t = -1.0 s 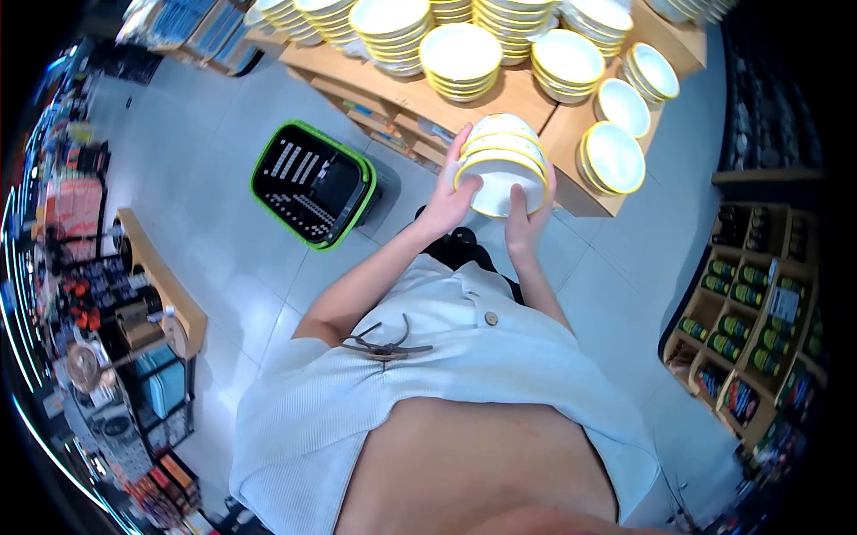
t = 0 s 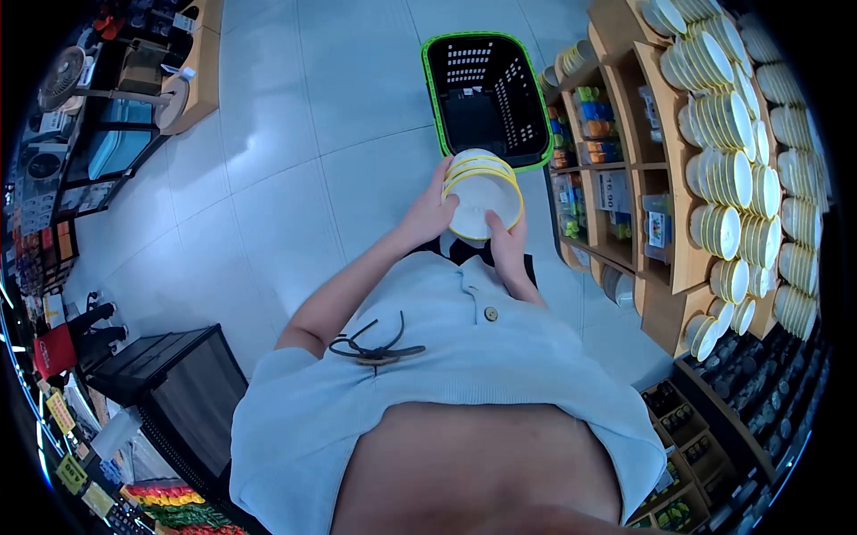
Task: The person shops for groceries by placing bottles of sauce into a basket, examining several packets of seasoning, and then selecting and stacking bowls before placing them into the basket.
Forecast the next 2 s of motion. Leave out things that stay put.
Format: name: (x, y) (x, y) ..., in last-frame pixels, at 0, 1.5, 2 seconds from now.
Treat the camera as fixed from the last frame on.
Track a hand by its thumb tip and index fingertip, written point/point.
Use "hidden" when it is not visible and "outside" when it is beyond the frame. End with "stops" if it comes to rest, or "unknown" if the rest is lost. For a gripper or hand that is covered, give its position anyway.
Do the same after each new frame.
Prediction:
stack of white bowls with yellow rims: (482, 197) (468, 57) (470, 87)
left hand: (454, 198)/(447, 160) (462, 36)/(468, 42) (464, 73)/(466, 73)
right hand: (491, 214)/(509, 188) (467, 61)/(475, 72) (476, 94)/(480, 101)

